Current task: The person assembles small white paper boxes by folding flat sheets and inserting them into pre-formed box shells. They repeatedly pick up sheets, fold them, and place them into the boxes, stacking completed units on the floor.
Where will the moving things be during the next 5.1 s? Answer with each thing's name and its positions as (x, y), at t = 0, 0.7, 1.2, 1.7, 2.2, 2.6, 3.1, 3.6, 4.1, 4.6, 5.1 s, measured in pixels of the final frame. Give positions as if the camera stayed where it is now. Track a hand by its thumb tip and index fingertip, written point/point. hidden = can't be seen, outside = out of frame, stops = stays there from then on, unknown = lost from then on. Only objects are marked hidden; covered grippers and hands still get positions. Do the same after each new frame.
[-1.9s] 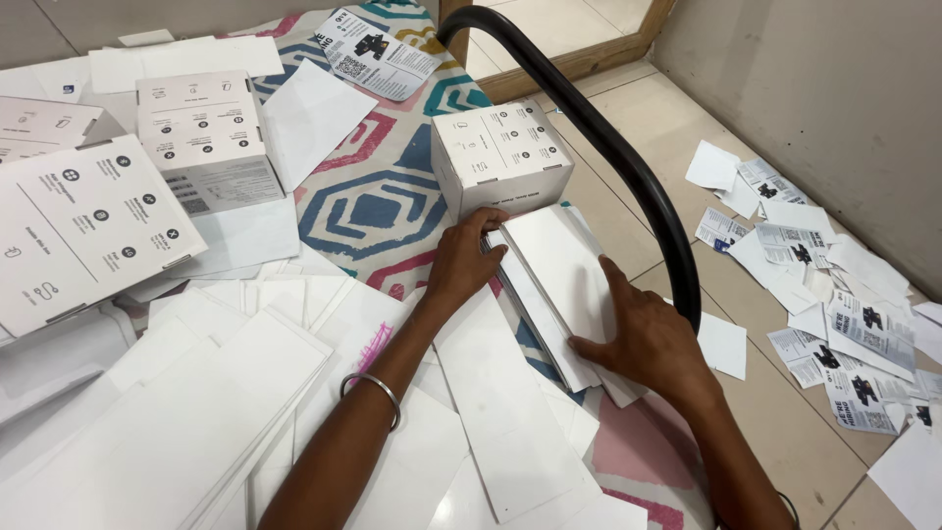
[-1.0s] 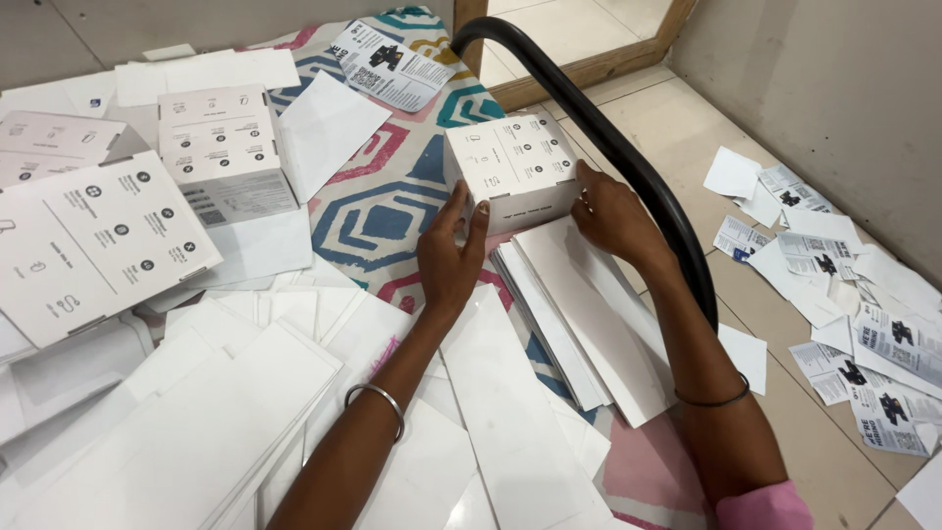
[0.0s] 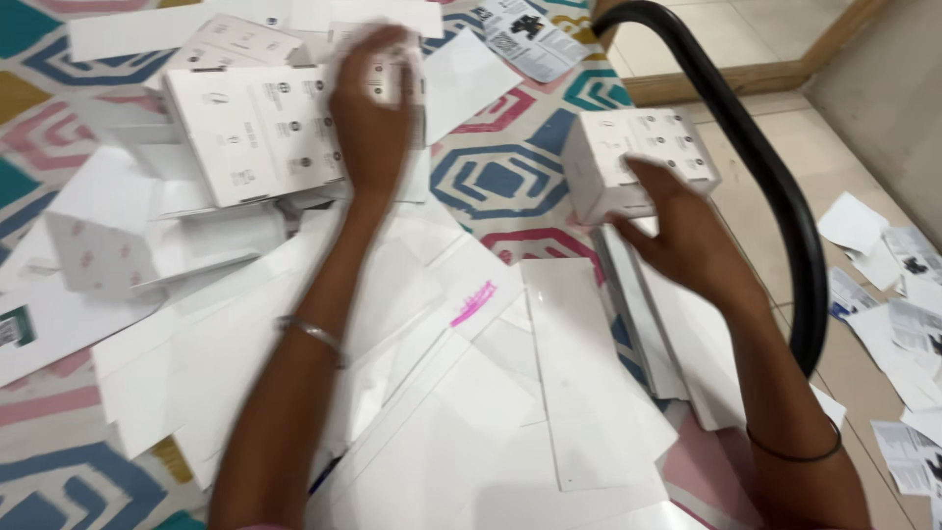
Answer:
white printed box: (258, 132) (294, 129) (516, 150) (523, 168) (527, 172) stops
white printed box: (397, 81) (397, 81) (397, 81) (397, 81) (397, 81) (397, 81) (397, 81) (407, 86) (404, 87) (449, 11) (645, 107)
left hand: (406, 64)/(399, 41) (262, 156)/(197, 102) (482, 196)/(447, 131) (488, 209)/(458, 151) (484, 214)/(484, 159) (490, 215)/(486, 159) (492, 207)/(487, 150) (366, 62)/(352, 45) (374, 62)/(349, 45) outside (592, 153)/(599, 99)
right hand: (609, 225)/(623, 159) (351, 194)/(373, 148) (562, 192)/(578, 157) (580, 191)/(569, 182) (609, 203)/(588, 130) (634, 207)/(609, 140) (631, 205)/(601, 137) (439, 136)/(466, 67) (411, 163)/(451, 82) (478, 48)/outside (691, 140)/(707, 85)

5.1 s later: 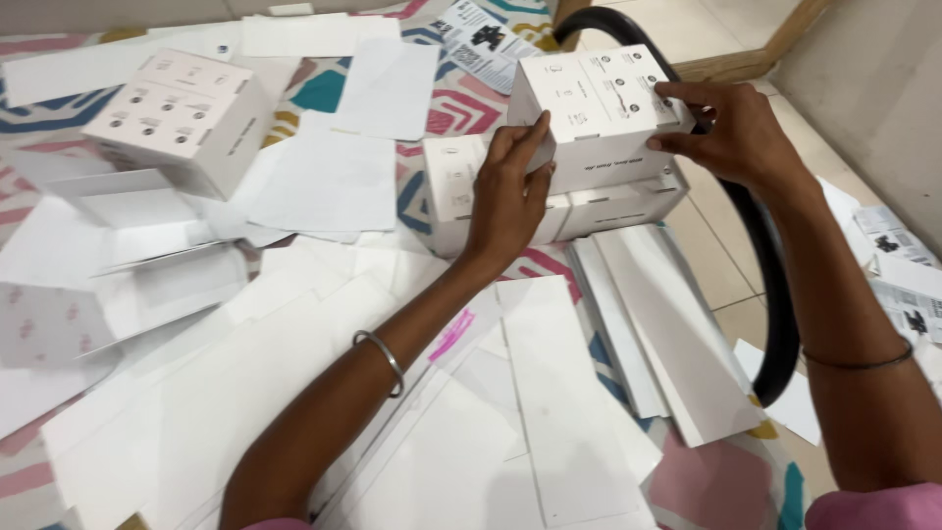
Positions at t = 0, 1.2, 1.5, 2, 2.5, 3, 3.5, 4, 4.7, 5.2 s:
white printed box: (596, 115) (630, 120) (630, 120) (620, 119) (623, 114) (621, 123) stops
left hand: (548, 167)/(548, 111) (498, 99)/(506, 76) (515, 124)/(530, 105) (517, 126)/(527, 118) (520, 130)/(527, 119) (516, 135)/(530, 125) (515, 134)/(525, 128) (511, 138)/(519, 132) (538, 197)/(525, 111) (542, 212)/(519, 105)
right hand: (648, 143)/(658, 85) (696, 176)/(742, 97) (622, 249)/(634, 203) (582, 186)/(596, 122) (580, 181)/(594, 116) (648, 223)/(692, 192) (646, 203)/(658, 191) (641, 199)/(654, 186) (645, 201)/(667, 166) (648, 206)/(667, 168)

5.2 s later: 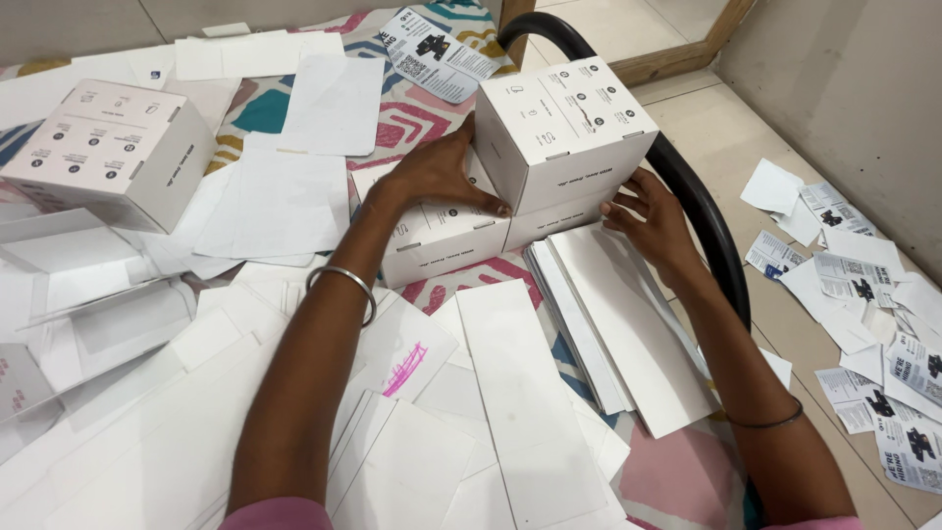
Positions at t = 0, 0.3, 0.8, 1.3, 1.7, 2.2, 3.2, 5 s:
white printed box: (110, 153) (110, 153) (93, 160) (95, 150) (209, 141) (423, 170) stops
bunch of thin white sheets: (280, 203) (280, 203) (280, 203) (280, 203) (280, 203) (280, 203) (260, 209) (141, 290)
left hand: (500, 222)/(470, 116) (402, 217)/(385, 142) (103, 199)/(70, 166) (127, 193)/(109, 188) (149, 184)/(83, 136) (408, 304)/(351, 202) (139, 208)/(125, 164) (106, 252)/(22, 198)
right hand: (601, 208)/(617, 169) (595, 258)/(616, 205) (226, 199)/(220, 150) (154, 136)/(194, 107) (284, 119)/(292, 98) (515, 196)/(504, 166) (277, 245)/(282, 199) (298, 263)/(261, 227)

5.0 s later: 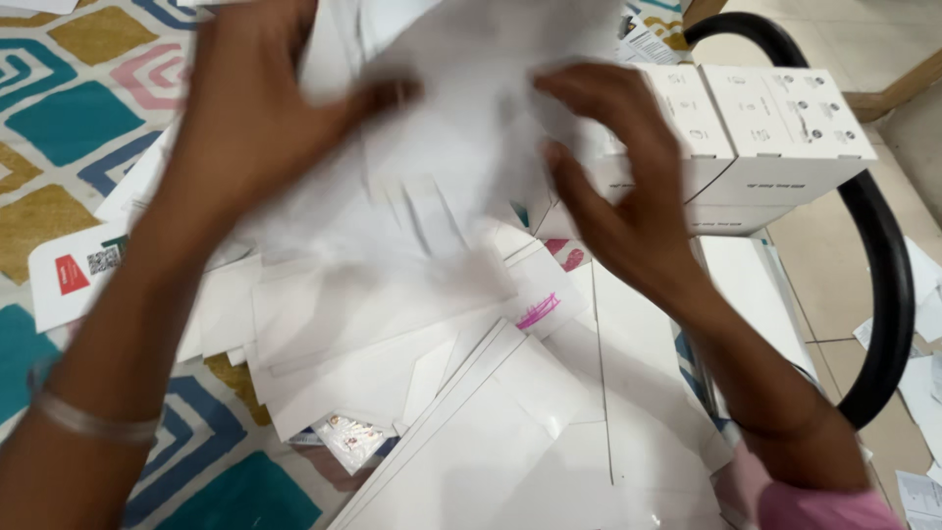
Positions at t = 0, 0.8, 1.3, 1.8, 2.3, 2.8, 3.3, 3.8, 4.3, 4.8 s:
bunch of thin white sheets: (434, 132) (513, 319) (489, 314) (484, 329) (526, 362) (390, 238) (404, 253) (418, 270) (450, 294) (562, 274)
bunch of thin white sheets: hidden hidden hidden (458, 205) (458, 205) (458, 205) (511, 380) (490, 306) stops
left hand: (404, 95)/(355, 30) (472, 372)/(422, 264) (477, 374)/(441, 286) (436, 360)/(386, 270) (456, 379)/(487, 353) (360, 280)/(383, 281) (378, 288)/(398, 291) (384, 295)/(402, 300) (404, 316)/(407, 339) (517, 319)/(505, 291)
right hand: (555, 152)/(553, 106) (584, 342)/(593, 288) (530, 339)/(532, 263) (542, 343)/(553, 272) (577, 371)/(549, 337) (548, 314)/(554, 269) (548, 312)/(580, 316) (614, 266)/(601, 236) (585, 331)/(549, 314) (546, 326)/(547, 304)

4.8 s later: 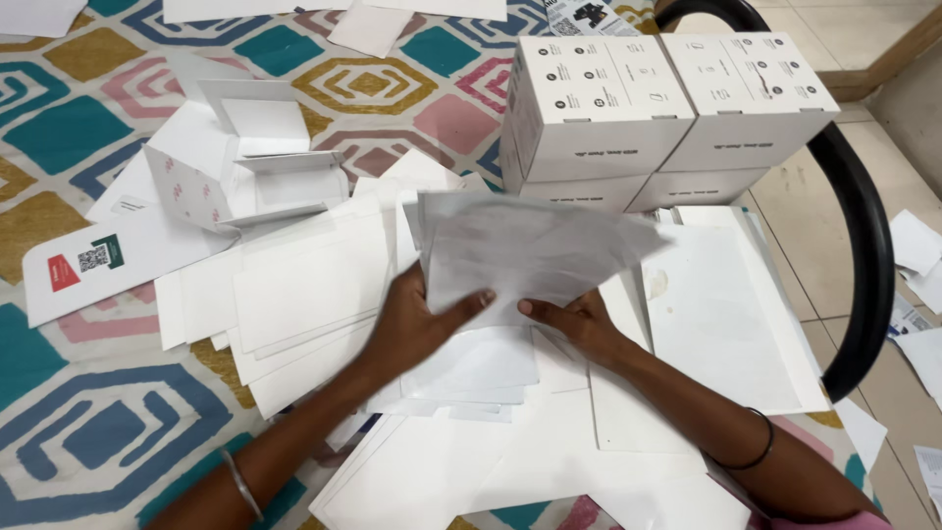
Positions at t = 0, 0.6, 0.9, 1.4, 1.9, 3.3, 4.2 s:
stack of long white cards: (765, 302) (765, 302) (765, 302) (765, 302) (765, 302) (748, 282) (723, 286)
bunch of thin white sheets: (530, 253) (564, 278) (565, 289) (812, 170) outside (656, 269) (584, 366)
left hand: (486, 295)/(476, 272) (472, 310)/(485, 279) (463, 306)/(485, 270) (562, 333)/(576, 262) (752, 280)/(781, 258) (620, 284)/(653, 275) (540, 399)/(579, 373)
right hand: (523, 308)/(526, 288) (506, 331)/(502, 300) (507, 320)/(503, 290) (821, 178)/(794, 190) outside (740, 326)/(791, 287) (708, 346)/(801, 283)

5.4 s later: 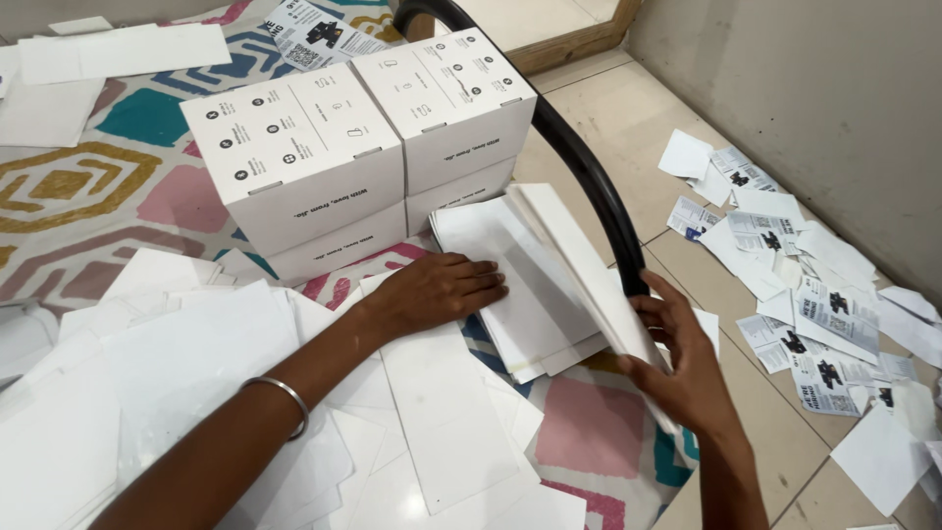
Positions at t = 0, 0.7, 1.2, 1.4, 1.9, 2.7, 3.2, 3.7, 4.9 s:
stack of long white cards: (596, 294) (569, 291) (537, 420) (519, 427) (532, 442) stops
stack of white sheets: (508, 302) (506, 342) (524, 296) (527, 293) (519, 294) (513, 293) (510, 298) (475, 334) (475, 334)
bunch of thin white sheets: (523, 287) (515, 298) (525, 288) (532, 286) (522, 287) (517, 286) (515, 292) (478, 326) (478, 326)
bunch of thin white sheets: (221, 375) (221, 375) (221, 375) (221, 375) (221, 375) (221, 375) (221, 375) (248, 440) (264, 380)
left hand: (474, 295)/(501, 286) (488, 325)/(518, 288) (455, 300)/(481, 253) (445, 290)/(467, 258) (450, 269)/(474, 262) (469, 310)/(502, 293) (475, 317)/(513, 292) (244, 390)/(207, 318) (198, 460)/(203, 425)
right hand: (615, 360)/(649, 275) (591, 354)/(623, 270) (598, 515)/(591, 393) (575, 520)/(578, 394) (540, 294)/(568, 236) (548, 313)/(574, 254) (553, 316)/(574, 261) (431, 337)/(410, 296) (376, 379)/(361, 278)

